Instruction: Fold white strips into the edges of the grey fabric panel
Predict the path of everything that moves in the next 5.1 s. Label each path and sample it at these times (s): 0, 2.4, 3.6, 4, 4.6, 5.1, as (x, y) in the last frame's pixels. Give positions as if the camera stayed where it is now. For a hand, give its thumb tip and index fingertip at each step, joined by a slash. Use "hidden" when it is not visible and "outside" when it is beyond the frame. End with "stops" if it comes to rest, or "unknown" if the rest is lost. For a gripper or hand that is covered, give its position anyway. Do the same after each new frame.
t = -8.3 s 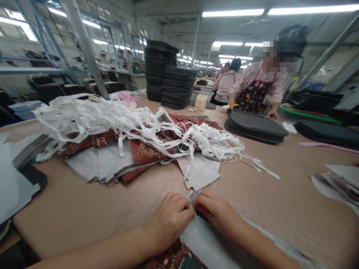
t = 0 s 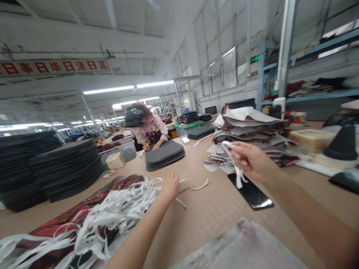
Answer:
grey fabric panel with red floral pattern: (247, 252) outside outside outside outside outside
white fabric strip: (236, 164) outside (229, 262) (230, 262) (231, 262) (251, 248)
left hand: (184, 187)/(182, 178) outside outside unknown
right hand: (230, 148)/(230, 149) (225, 263)/outside (249, 243)/(246, 246) (256, 240)/(251, 241) (268, 252)/(264, 258) (283, 258)/(282, 263)

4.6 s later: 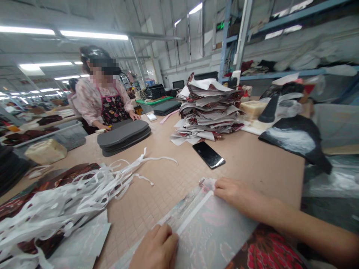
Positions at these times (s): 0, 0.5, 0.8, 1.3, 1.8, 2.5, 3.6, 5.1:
grey fabric panel with red floral pattern: (205, 235) (212, 231) (214, 232) (209, 232) (182, 255) outside outside outside
white fabric strip: (194, 213) (208, 199) (205, 198) hidden hidden hidden hidden hidden
right hand: (219, 197)/(217, 201) (228, 197)/(228, 200) (219, 195)/(214, 199) (217, 200)/(207, 197) (196, 217)/(193, 224) (177, 249)/(175, 261) outside outside

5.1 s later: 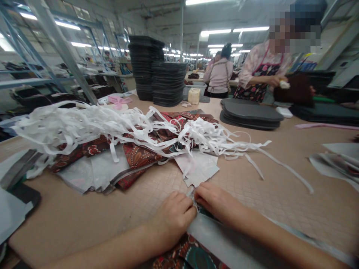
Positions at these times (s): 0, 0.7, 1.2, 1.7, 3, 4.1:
grey fabric panel with red floral pattern: (236, 243) (262, 252) outside outside outside outside
left hand: (196, 213)/(194, 215) (193, 215)/(200, 210) (270, 242)/(281, 254) outside outside outside
right hand: (199, 199)/(200, 204) (229, 240)/(218, 232) outside outside outside outside

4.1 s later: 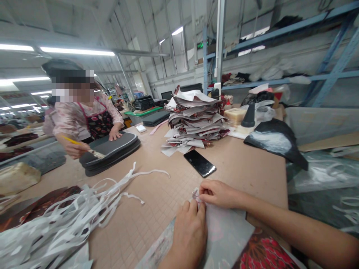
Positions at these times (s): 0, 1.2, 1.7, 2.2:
grey fabric panel with red floral pattern: (219, 239) hidden outside hidden

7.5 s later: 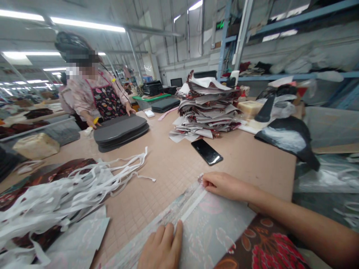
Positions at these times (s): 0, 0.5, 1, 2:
grey fabric panel with red floral pattern: (205, 232) (195, 230) (203, 225) (214, 223)
white fabric strip: (192, 208) (181, 221) (191, 207) (205, 191)
right hand: (208, 186)/(207, 187) (216, 191)/(213, 197) (222, 189)/(221, 190) (222, 187)/(221, 190)

